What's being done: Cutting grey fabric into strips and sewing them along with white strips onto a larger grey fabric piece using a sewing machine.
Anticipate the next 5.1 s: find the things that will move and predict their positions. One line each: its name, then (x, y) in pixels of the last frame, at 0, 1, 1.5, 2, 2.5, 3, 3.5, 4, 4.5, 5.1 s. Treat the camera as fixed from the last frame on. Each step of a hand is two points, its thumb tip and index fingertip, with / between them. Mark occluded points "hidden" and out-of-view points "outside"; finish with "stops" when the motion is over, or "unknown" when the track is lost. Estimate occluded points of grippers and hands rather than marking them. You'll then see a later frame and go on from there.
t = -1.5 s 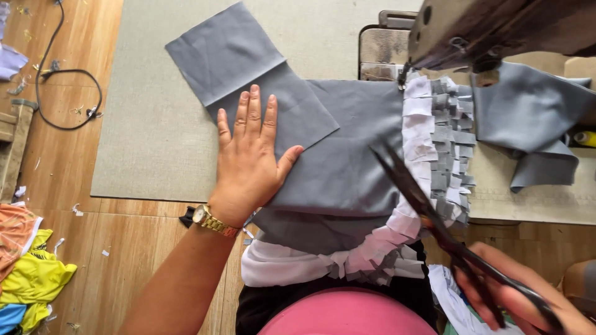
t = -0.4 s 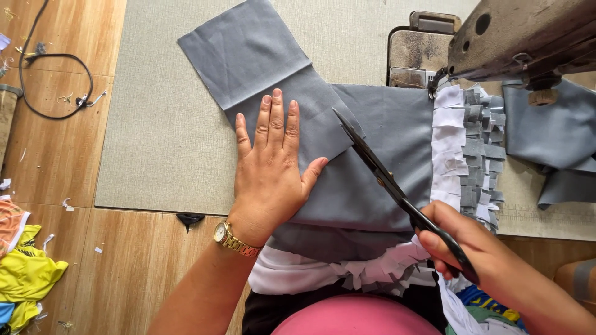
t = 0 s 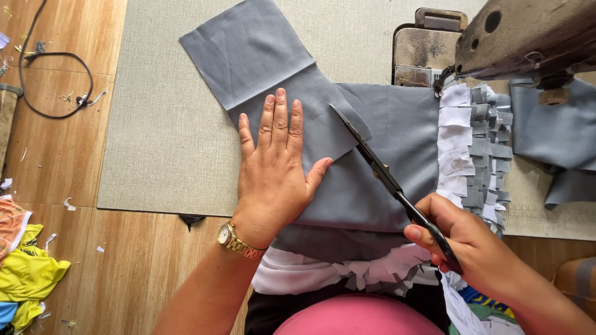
black tailor's scissors: (390, 182) (359, 135) (351, 127) (335, 110) (323, 91) (309, 72) (295, 56) (413, 179) (393, 218) (383, 212)
left hand: (331, 159)/(296, 101) (331, 159)/(295, 100) (332, 159)/(295, 100) (332, 158)/(294, 100) (331, 160)/(295, 102) (331, 160)/(296, 100) (331, 160)/(293, 102) (310, 155)/(283, 107) (319, 159)/(285, 110) (321, 161)/(286, 110)
right hand: (408, 228)/(422, 234) (377, 173)/(395, 185) (363, 160)/(380, 173) (344, 143)/(366, 153) (324, 121)/(350, 131) (303, 98)/(337, 111) (289, 80)/(325, 92) (431, 215)/(438, 234) (419, 273)/(425, 280) (400, 261)/(416, 268)

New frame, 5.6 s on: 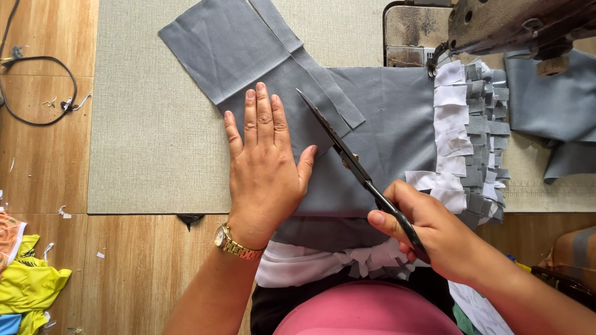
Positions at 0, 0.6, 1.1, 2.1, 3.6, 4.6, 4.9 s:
black tailor's scissors: (359, 171) (342, 149) (326, 127) (301, 94) (269, 41) (370, 209) (367, 207)
left hand: (316, 147)/(276, 97) (316, 147)/(275, 95) (315, 148)/(274, 96) (315, 148)/(274, 97) (312, 145)/(272, 95) (291, 166)/(295, 141) (291, 165)/(294, 140)
right hand: (373, 214)/(394, 222) (355, 190)/(376, 198) (334, 161)/(360, 172) (302, 121)/(336, 136) (278, 56)/(310, 90) (389, 262)/(404, 264) (382, 258)/(404, 263)

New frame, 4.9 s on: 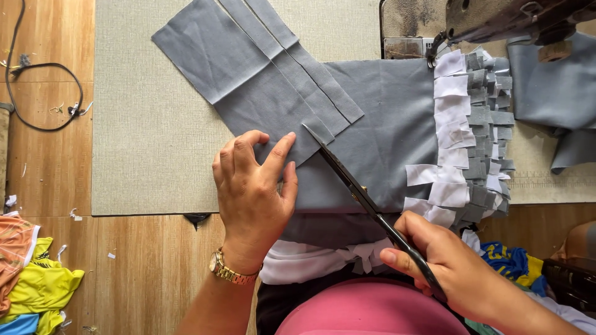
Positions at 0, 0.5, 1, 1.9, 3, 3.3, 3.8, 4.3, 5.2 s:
black tailor's scissors: (367, 202) (345, 172) (328, 151) (308, 128) (265, 80) (254, 70) (240, 59) (377, 179) (350, 210)
left hand: (288, 162)/(290, 136) (289, 161)/(276, 153) (289, 161)/(276, 152) (314, 171)/(305, 136) (315, 172)/(306, 138) (314, 172)/(305, 138) (313, 172)/(304, 135) (286, 173)/(285, 163) (286, 172)/(288, 164)
right hand: (383, 253)/(406, 258) (357, 219)/(386, 224) (339, 191)/(371, 198) (311, 164)/(346, 172) (258, 109)/(298, 119) (243, 94)/(285, 108) (233, 88)/(275, 95) (408, 226)/(386, 203) (368, 264)/(386, 266)

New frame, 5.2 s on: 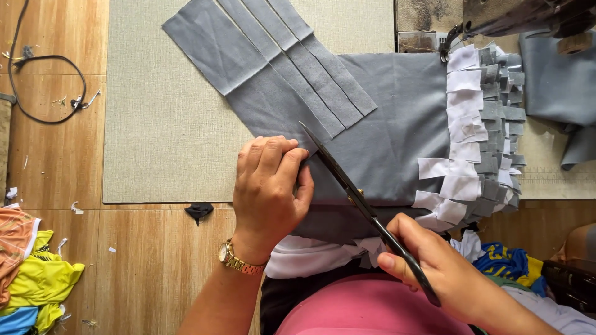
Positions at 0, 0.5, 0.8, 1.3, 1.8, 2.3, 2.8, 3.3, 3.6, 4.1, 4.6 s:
black tailor's scissors: (362, 203) (354, 190) (348, 180) (344, 171) (324, 152) (298, 130) (277, 103) (255, 77) (247, 68) (248, 58) (405, 222)
left hand: (302, 162)/(304, 154) (300, 163)/(301, 158) (310, 168)/(305, 158) (326, 180)/(315, 149) (323, 181)/(311, 152) (318, 179)/(308, 154) (318, 181)/(312, 153) (318, 182)/(311, 148) (318, 182)/(313, 146) (318, 186)/(315, 146) (303, 181)/(302, 165)
right hand: (380, 256)/(397, 258) (366, 238)/(389, 242) (357, 227)/(387, 232) (355, 213)/(392, 219) (330, 194)/(367, 197) (304, 167)/(334, 173) (278, 136)/(316, 143) (248, 107)/(291, 114) (235, 91)/(281, 103) (244, 76)/(281, 101) (434, 279)/(412, 262)

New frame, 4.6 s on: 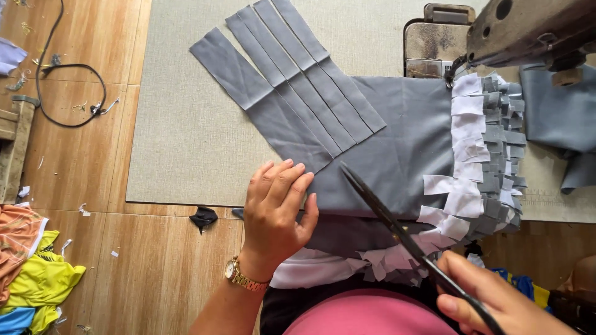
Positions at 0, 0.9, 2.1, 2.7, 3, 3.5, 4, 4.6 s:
black tailor's scissors: (407, 238) (368, 222) (333, 184) (312, 161) (297, 146) (278, 123) (264, 106) (249, 95)
left hand: (311, 193)/(311, 178) (310, 193)/(312, 175) (327, 208)/(316, 171) (326, 205)/(315, 173) (324, 205)/(313, 173) (324, 210)/(316, 175) (323, 208)/(315, 177) (321, 207)/(319, 167)
right hand: (434, 295)/(413, 278) (377, 262)/(406, 268) (340, 222)/(376, 226) (316, 193)/(349, 199) (299, 177)/(332, 184) (278, 153)/(307, 165) (258, 133)/(290, 148) (240, 118)/(273, 134)

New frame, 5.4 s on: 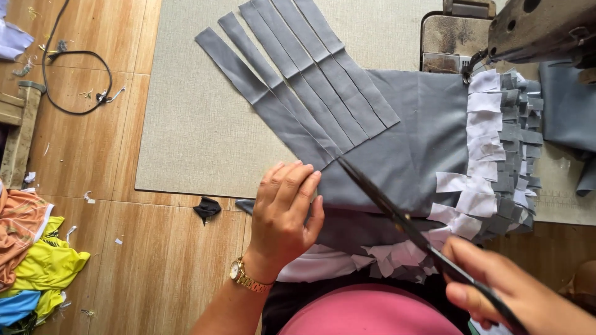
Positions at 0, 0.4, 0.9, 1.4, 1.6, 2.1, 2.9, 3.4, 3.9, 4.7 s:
black tailor's scissors: (413, 233) (381, 230) (373, 223) (367, 207) (376, 207) (345, 184) (319, 163) (303, 145) (288, 126) (268, 105)
left hand: (318, 195)/(319, 175) (320, 195)/(319, 176) (320, 195)/(317, 177) (326, 202)/(316, 184) (343, 211)/(324, 174) (350, 211)/(320, 169) (338, 206)/(320, 171) stops
right hand: (442, 283)/(426, 273) (402, 279)/(413, 279) (386, 268)/(415, 272) (383, 254)/(413, 259) (387, 243)/(416, 252) (354, 228)/(396, 227) (327, 204)/(363, 208) (304, 181)/(341, 187) (287, 157)/(328, 166) (261, 135)/(302, 141)

